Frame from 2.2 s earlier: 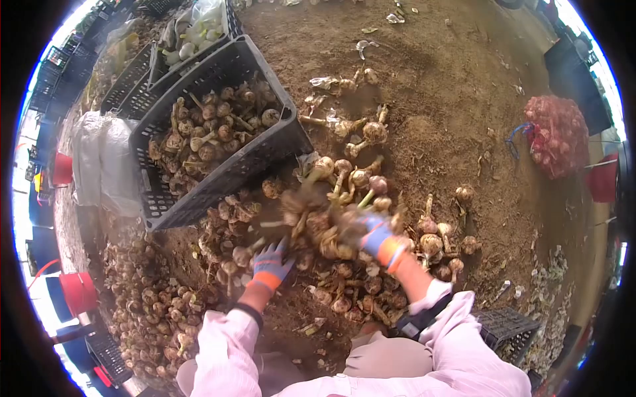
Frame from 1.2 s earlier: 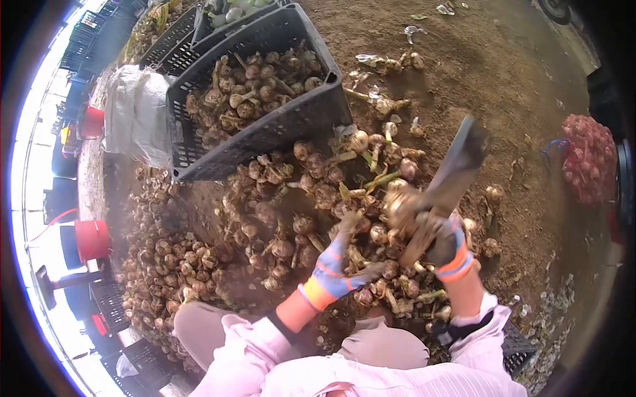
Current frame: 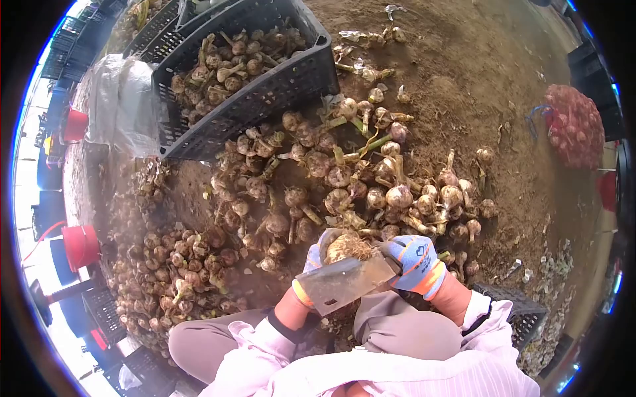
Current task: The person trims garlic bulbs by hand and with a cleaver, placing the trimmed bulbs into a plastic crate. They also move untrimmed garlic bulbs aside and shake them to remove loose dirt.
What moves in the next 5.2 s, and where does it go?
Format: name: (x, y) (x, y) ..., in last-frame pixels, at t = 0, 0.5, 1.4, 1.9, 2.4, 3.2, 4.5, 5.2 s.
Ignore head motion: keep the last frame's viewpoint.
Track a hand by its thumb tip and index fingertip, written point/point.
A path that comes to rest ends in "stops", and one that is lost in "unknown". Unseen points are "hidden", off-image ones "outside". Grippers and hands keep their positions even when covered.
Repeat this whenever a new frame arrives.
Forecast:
steel cleaver: (348, 282) (414, 179) (420, 228) (361, 163) (387, 198) (411, 193) (347, 196) (358, 272)
garlic bulb: (350, 249) (365, 252) (285, 294) hidden hidden hidden hidden hidden
garlic bulb: (399, 197) (399, 197) (399, 197) (392, 191) (360, 245) (354, 299) hidden hidden
garlic bulb: (376, 198) (376, 198) (376, 198) (376, 198) (376, 198) (376, 198) (374, 199) (353, 248)
left hand: (357, 265)/(351, 235) (380, 274)/(353, 218) (293, 309)/(300, 299) (257, 261)/(238, 233) (378, 268)/(356, 217) (372, 293)/(371, 259) (186, 275)/(150, 271) (343, 252)/(358, 242)
right hand: (382, 277)/(377, 245) (384, 255)/(378, 230) (431, 244)/(429, 233) (395, 195)/(395, 178) (391, 246)/(391, 227) (425, 233)/(424, 225) (363, 224)/(367, 202) (402, 274)/(399, 254)

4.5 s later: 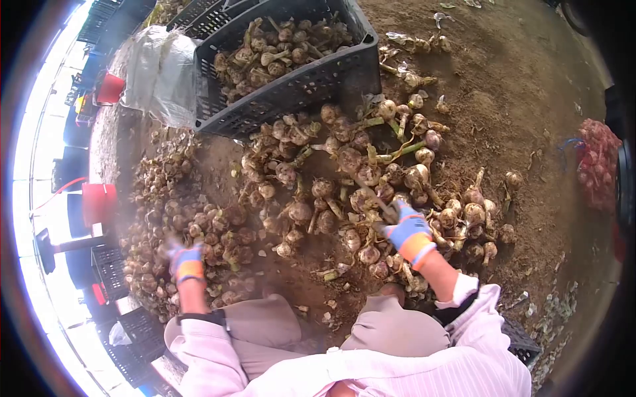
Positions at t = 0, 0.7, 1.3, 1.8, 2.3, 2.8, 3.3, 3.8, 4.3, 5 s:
steel cleaver: (374, 197) (370, 272) (458, 232) (413, 247) (405, 255) (456, 201) (434, 267) (377, 287) (448, 218) (403, 256)
garlic bulb: (399, 203) (370, 249) (375, 318) (386, 274) (373, 292) hidden hidden hidden hidden hidden
garlic bulb: (474, 213) (474, 213) (474, 213) (474, 213) (474, 213) (474, 214) (403, 245) (386, 258) (401, 265) (399, 279)
left hand: (201, 246)/(166, 237) (360, 251)/(376, 243) (380, 335)/(399, 289) (387, 289)/(401, 252) (364, 297)/(384, 295) (311, 236)/(296, 212) (403, 257)/(412, 232) (377, 260)/(387, 242) (403, 295)/(403, 234) (389, 298)/(411, 287)
right hand: (385, 227)/(392, 205) (412, 282)/(414, 262) (438, 249)/(443, 236) (413, 269)/(412, 249) (436, 272)/(430, 258) (457, 236)/(473, 227) (430, 283)/(436, 263) (421, 295)/(422, 266) (425, 268)/(427, 248) (438, 274)/(435, 260)

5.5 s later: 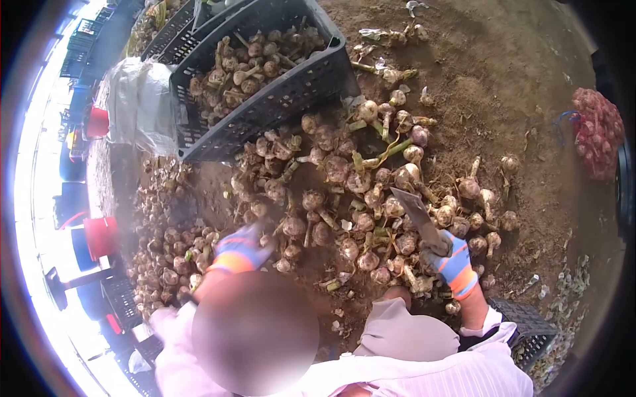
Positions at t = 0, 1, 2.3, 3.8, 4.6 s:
steel cleaver: (419, 220) (451, 205) (438, 225) (402, 237) (356, 288)
garlic bulb: (359, 181) (384, 214) (391, 264) hidden hidden
garlic bulb: (313, 199) (313, 199) (313, 199) (331, 222) (360, 259)
left hand: (272, 247)/(252, 223) (388, 245)/(369, 203) (401, 290)/(394, 235) (343, 238)/(326, 203) (373, 279)/(368, 251)
right hand: (424, 256)/(428, 245) (401, 242)/(397, 218) (408, 267)/(408, 241) (415, 263)/(417, 250) (411, 267)/(410, 254)

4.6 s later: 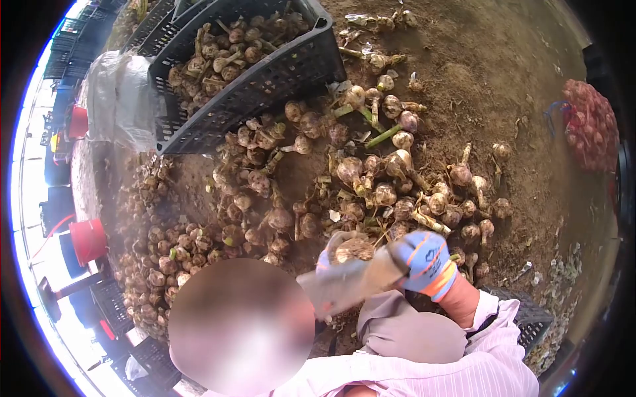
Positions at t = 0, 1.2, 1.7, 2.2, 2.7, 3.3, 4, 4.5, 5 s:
steel cleaver: (350, 283) (419, 233) (314, 189) (401, 238) (365, 252) (355, 271) (415, 131) (420, 169) (353, 283)
garlic bulb: (353, 252) (333, 279) hidden hidden hidden hidden hidden hidden hidden
garlic bulb: (350, 170) (350, 170) (350, 167) (351, 225) (351, 255) hidden hidden hidden hidden
garlic bulb: (399, 164) (399, 164) (399, 164) (399, 164) (399, 164) (399, 164) (399, 164) (367, 212) (358, 246)
left hand: (367, 273)/(361, 243) (323, 293)/(338, 276) (306, 229)/(303, 223) (363, 239)/(360, 213) (376, 276)/(374, 237) (380, 290)/(388, 280) (252, 265)/(231, 235) (384, 226)/(370, 200) (355, 248)/(361, 225)
right hand: (406, 258)/(405, 244) (435, 244)/(437, 234) (362, 196)/(358, 179) (403, 261)/(404, 241) (407, 255)/(412, 237) (421, 269)/(413, 251) (414, 176)/(416, 162) (393, 230)/(387, 217) (406, 281)/(402, 255)

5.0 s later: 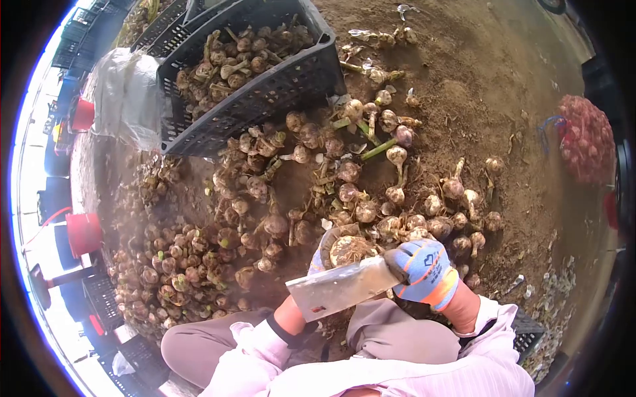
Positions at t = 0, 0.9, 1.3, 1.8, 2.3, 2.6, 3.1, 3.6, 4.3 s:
steel cleaver: (343, 286) (381, 236) (336, 285) (381, 239) (432, 177) (422, 199) (342, 300) (420, 219) (354, 283)
garlic bulb: (350, 252) (345, 269) hidden hidden hidden hidden hidden hidden hidden
garlic bulb: (453, 189) (453, 189) (453, 189) (455, 188) (395, 239) (358, 249) (364, 264) (350, 295) hidden
left hand: (346, 252)/(353, 231) (362, 297)/(366, 261) (368, 315)/(381, 306) (234, 272)/(213, 247) (405, 264)/(390, 213) (372, 266)/(364, 228) (378, 283)/(371, 243) (371, 302)/(368, 266) (388, 299)/(394, 289)
right hand: (395, 286)/(392, 260) (417, 250)/(419, 237) (392, 280)/(388, 262) (458, 199)/(460, 183) (418, 243)/(407, 232) (409, 266)/(400, 246) (398, 301)/(397, 281) (439, 249)/(440, 241) (413, 282)/(405, 262)

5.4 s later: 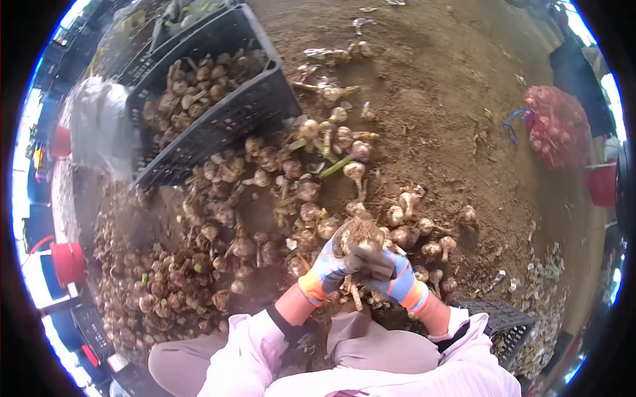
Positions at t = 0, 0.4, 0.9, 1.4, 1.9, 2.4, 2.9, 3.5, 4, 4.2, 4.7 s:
steel cleaver: (372, 258) (316, 297) (402, 221) (320, 287) (428, 247) (353, 183) (427, 222) (407, 217) (308, 310) (311, 312) (305, 326)
garlic bulb: (362, 238) (318, 266) (304, 331) hidden hidden hidden hidden hidden hidden hidden hidden
garlic bulb: hidden (403, 238) (403, 238) (403, 238) (403, 238) (403, 238) (397, 235) (357, 256) (319, 279) (318, 281) (314, 284)
left hand: (364, 255)/(357, 221) (330, 285)/(329, 245) (323, 343)/(331, 292) (341, 317)/(351, 298) (243, 321)/(239, 311) (341, 300)/(338, 274) (331, 271)/(334, 252) (358, 271)/(349, 242) (313, 292)/(322, 261) (315, 296)/(317, 265) (320, 296)/(312, 258)
right hand: (368, 277)/(365, 256) (367, 301)/(365, 276) (396, 245)/(400, 238) (380, 287)/(372, 269) (428, 259)/(429, 249) (349, 225)/(351, 203) (392, 248)/(396, 229) (375, 270)/(374, 252) (361, 314)/(353, 288) (363, 304)/(358, 283) (362, 322)/(353, 298)

